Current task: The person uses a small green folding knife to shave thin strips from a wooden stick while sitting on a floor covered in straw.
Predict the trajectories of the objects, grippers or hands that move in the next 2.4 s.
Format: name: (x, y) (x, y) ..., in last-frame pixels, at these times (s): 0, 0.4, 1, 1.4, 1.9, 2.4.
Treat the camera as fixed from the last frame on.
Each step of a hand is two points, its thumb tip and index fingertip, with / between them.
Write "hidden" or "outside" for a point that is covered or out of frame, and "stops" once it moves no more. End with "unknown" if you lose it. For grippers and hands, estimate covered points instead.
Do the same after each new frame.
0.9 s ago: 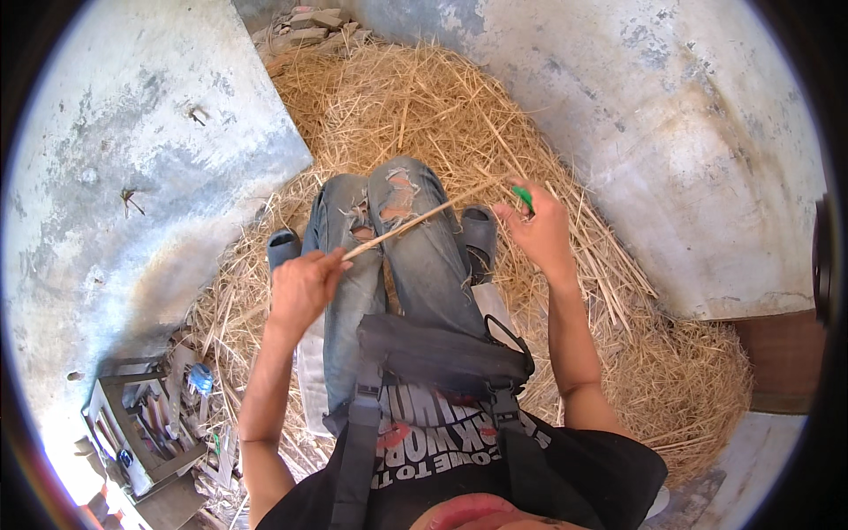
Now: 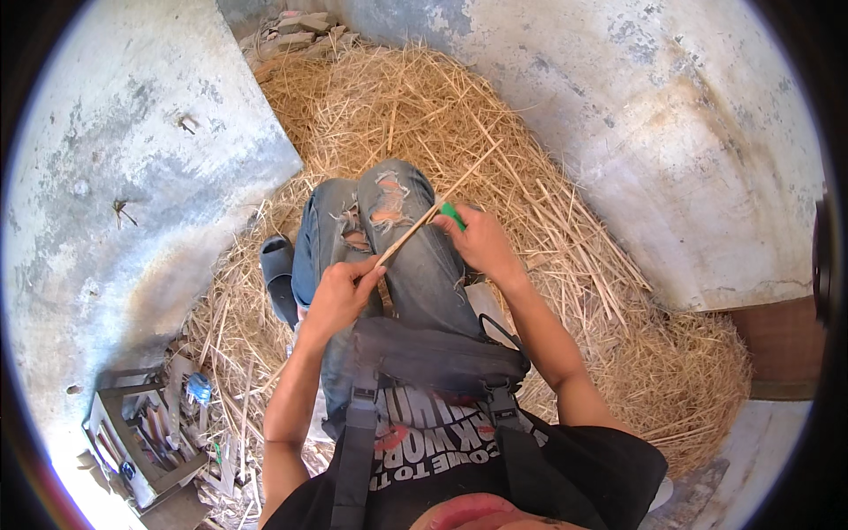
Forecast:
thin wooden stick: (436, 208) (432, 208) (426, 209) (416, 216) (434, 201) (436, 196)
small green folding knife: (450, 213) (448, 210) (430, 228) (485, 171) (455, 220) (422, 225)
left hand: (382, 268)/(379, 259) (373, 273)/(369, 264) (365, 278)/(364, 273) (353, 285)/(351, 274) (376, 268)/(371, 261) (386, 261)/(381, 247)
right hand: (435, 221)/(456, 229) (440, 217)/(460, 224) (432, 238)/(445, 236) (488, 177)/(495, 180) (456, 226)/(466, 230) (429, 227)/(446, 230)

